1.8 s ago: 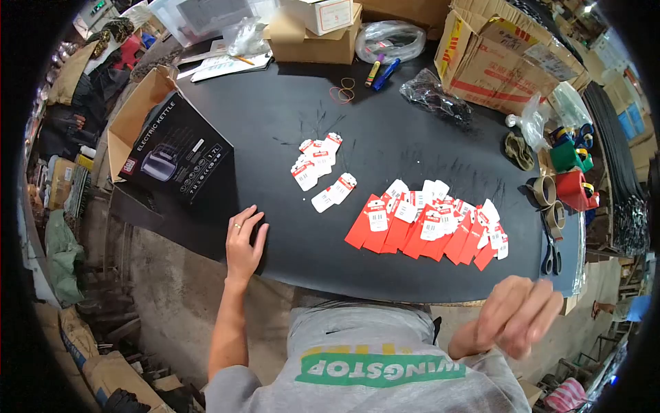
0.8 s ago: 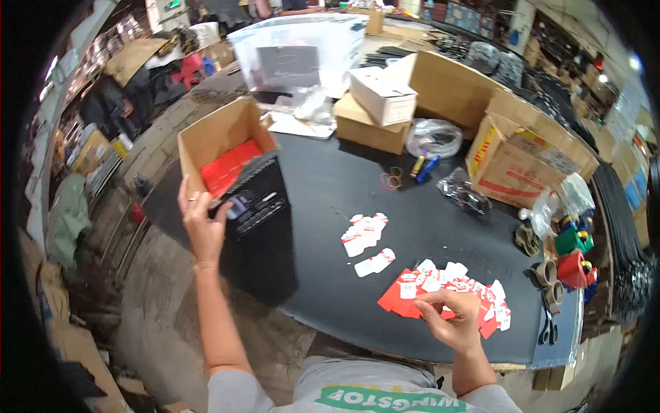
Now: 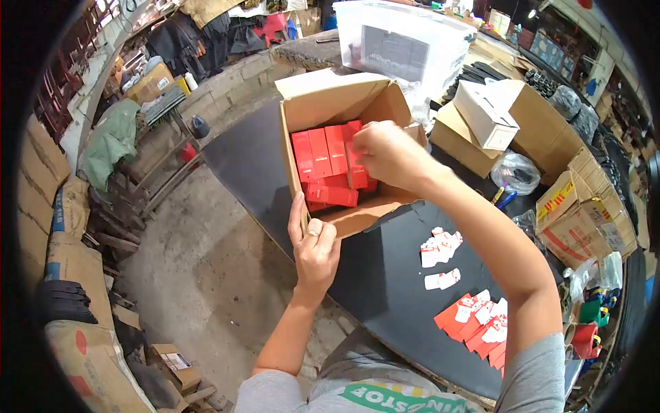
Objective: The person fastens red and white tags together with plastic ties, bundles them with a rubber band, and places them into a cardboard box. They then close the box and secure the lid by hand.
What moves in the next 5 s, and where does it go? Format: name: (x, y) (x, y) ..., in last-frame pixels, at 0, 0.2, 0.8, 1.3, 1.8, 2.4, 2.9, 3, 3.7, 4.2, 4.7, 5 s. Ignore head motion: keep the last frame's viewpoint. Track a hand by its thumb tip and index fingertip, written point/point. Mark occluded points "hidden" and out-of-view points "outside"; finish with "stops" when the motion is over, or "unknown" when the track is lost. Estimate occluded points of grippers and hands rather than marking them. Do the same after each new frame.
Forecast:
black electric kettle cardboard box: (351, 153) (352, 153) (350, 150) (349, 148) (329, 143) (331, 152) stops
thick banded bundle of red tags: hidden hidden hidden (336, 140) (388, 115) (386, 232) (388, 222) (386, 225) (379, 227) stops
flat banded bundle of red tags: hidden hidden hidden (333, 163) (370, 141) (373, 250) (357, 274) (351, 273) (371, 266) (395, 286) (388, 286) (384, 287)
left hand: (331, 232)/(332, 232) (330, 229)/(330, 232) (330, 224)/(328, 223) (332, 212)/(326, 216) (323, 172)/(312, 159) (381, 249)/(387, 239) (359, 267)/(372, 269) (351, 266)/(367, 264) (376, 283)/(371, 260) (388, 277)/(400, 273) (389, 282)/(404, 284) (393, 287)/(401, 282)
right hand: (366, 157)/(363, 155) (343, 184)/(338, 175) (341, 200)/(340, 181) (343, 154)/(351, 149) (383, 127)/(387, 131) (380, 244)/(385, 243) (379, 229)/(393, 231) (378, 231)/(394, 231) (373, 270)/(382, 251) (406, 280)/(408, 255) (401, 279)/(401, 261) (403, 276)/(405, 262)

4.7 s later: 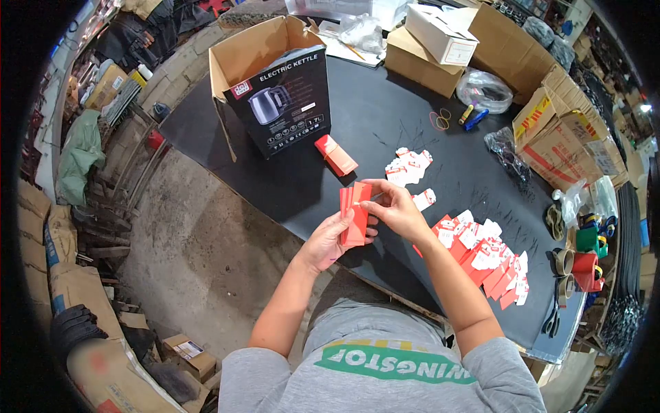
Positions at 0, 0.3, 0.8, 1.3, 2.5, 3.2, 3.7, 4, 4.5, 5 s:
flat banded bundle of red tags: (353, 215) (350, 217) (341, 206) (323, 196) stops
small loose stack of red tags: hidden hidden (367, 207) (378, 244) (395, 241) (383, 226) (381, 221) (381, 218) (375, 220) (378, 223)
white tag with plastic tie: hidden hidden hidden hidden hidden hidden (431, 158) (448, 180) (415, 257) (414, 256)
left hand: (349, 208)/(369, 210) (355, 214)/(365, 208) (352, 204)/(351, 194) (333, 194)/(302, 176) (385, 223)/(409, 225) (392, 220)/(399, 217) (386, 215)/(396, 211) (390, 221)/(391, 211) (390, 219)/(390, 210) (394, 221)/(395, 214)
right hand: (363, 204)/(361, 185) (367, 200)/(367, 186) (376, 196)/(381, 183) (386, 231)/(384, 216) (397, 270)/(402, 238) (447, 166)/(447, 168) (435, 168)/(436, 172) (458, 178)/(455, 174) (422, 238)/(418, 241) (420, 238)/(418, 241)

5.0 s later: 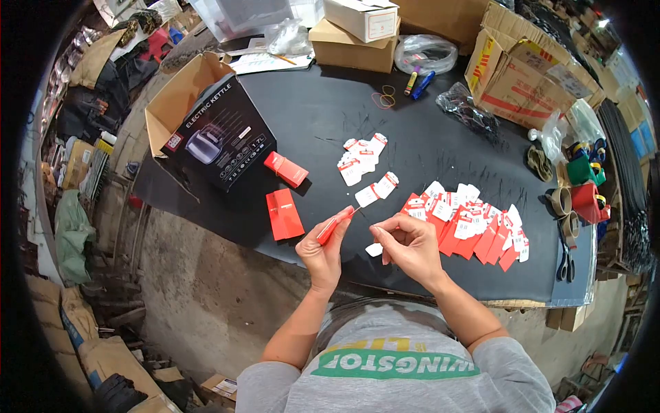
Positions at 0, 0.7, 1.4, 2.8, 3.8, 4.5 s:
small loose stack of red tags: (331, 226) (337, 228) (353, 231) (381, 243) (356, 232) (316, 216)
white tag with plastic tie: (386, 185) (386, 185) (386, 185) (386, 185) (386, 185) (400, 175)
single red tag: (343, 216) (354, 217) (372, 223) hidden hidden hidden
left hand: (346, 220)/(345, 212) (353, 224)/(350, 216) (362, 229)/(364, 221) (381, 235)/(394, 232) (364, 225)/(368, 220) (335, 206)/(336, 200)
right hand: (376, 231)/(375, 233) (379, 233)/(378, 235) (390, 230)/(392, 213) (399, 151)/(404, 152) (392, 136)/(394, 138) (394, 107)/(393, 112)

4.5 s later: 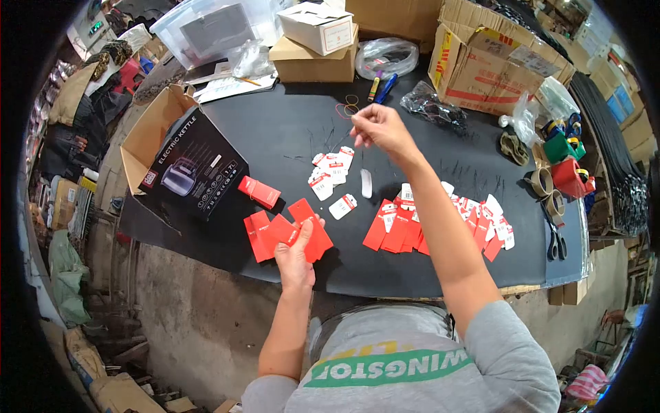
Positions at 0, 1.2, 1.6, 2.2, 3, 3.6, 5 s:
small loose stack of red tags: (291, 234) hidden hidden (341, 244) (373, 263) (346, 260) (380, 260)
white tag with plastic tie: (366, 184) hidden hidden hidden (424, 203) hidden hidden
white tag with plastic tie: (342, 206) (342, 206) (342, 206) (342, 206) (342, 206) (342, 206) (416, 273)
single red tag: (309, 225) hidden hidden (390, 221) (415, 238) hidden hidden

